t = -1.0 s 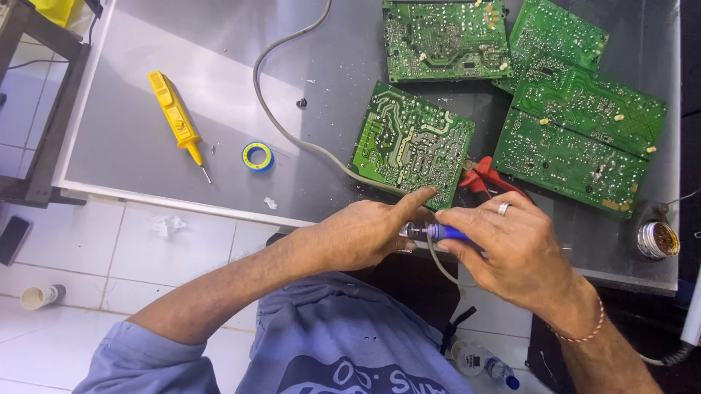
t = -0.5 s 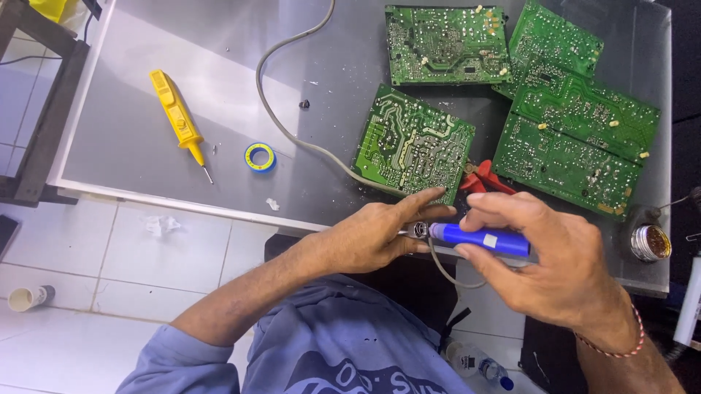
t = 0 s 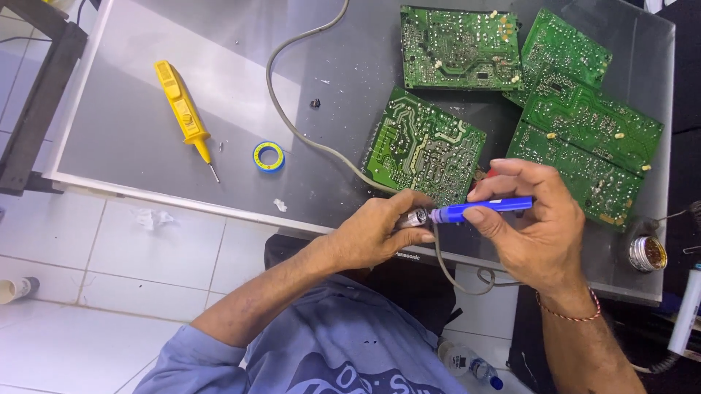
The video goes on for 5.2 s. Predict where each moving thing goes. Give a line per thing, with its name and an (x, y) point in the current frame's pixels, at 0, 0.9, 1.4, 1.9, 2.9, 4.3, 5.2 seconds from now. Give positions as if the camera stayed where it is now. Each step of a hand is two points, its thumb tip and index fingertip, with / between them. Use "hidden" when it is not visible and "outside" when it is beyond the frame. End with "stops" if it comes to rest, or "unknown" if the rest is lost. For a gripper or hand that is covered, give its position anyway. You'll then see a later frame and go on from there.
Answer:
blue desoldering pump plunger: (484, 209) (524, 230) (505, 242) (495, 234) (490, 236) (481, 210) (490, 207)
silver desoldering pump barrel: (413, 218) (425, 233) (431, 236) (429, 234) (425, 232) (412, 225) (412, 228)
left hand: (431, 238)/(429, 208) (446, 248)/(438, 225) (452, 254)/(445, 227) (451, 251)/(445, 223) (440, 247)/(443, 215) (437, 234)/(436, 213) (439, 236)/(437, 223)
right hand: (465, 209)/(496, 166) (518, 217)/(555, 186) (488, 237)/(519, 200) (481, 229)/(503, 194) (478, 237)/(491, 221) (473, 233)/(496, 178) (466, 228)/(531, 152)

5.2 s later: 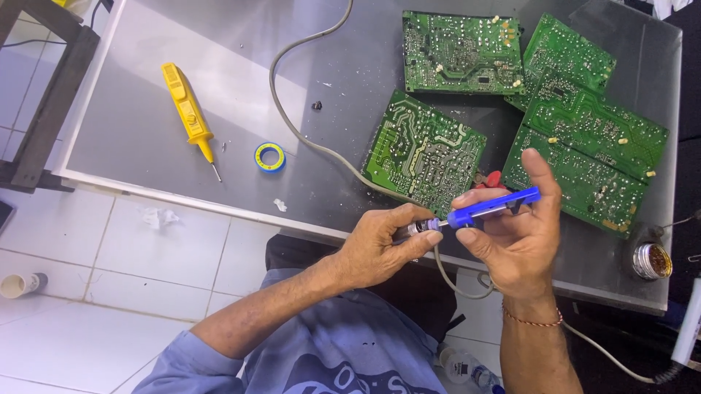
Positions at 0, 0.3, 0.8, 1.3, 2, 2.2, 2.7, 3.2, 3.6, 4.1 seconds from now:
blue desoldering pump plunger: (487, 209) (490, 213) (485, 207) (463, 175) (454, 171) (455, 174) (457, 178) (457, 182) stops
silver desoldering pump barrel: (410, 230) (411, 232) (405, 241) (398, 250) (398, 250) (401, 246) hidden hidden hidden hidden
left hand: (436, 238)/(435, 225) (435, 245)/(437, 234) (422, 227)/(439, 239) (419, 208)/(434, 224) (420, 212)/(434, 219) (420, 215)/(433, 219) (419, 219)/(430, 218) (418, 225)/(420, 209) (420, 227)/(420, 212) (413, 219)/(418, 209)
right hand: (463, 230)/(529, 156) (447, 253)/(469, 181) (435, 246)/(462, 184) (445, 227)/(496, 185) (431, 219)/(431, 221) (431, 220)/(431, 220) (430, 220)/(429, 222) (429, 220)/(429, 222) (430, 220)/(430, 220) (427, 218)/(428, 213)

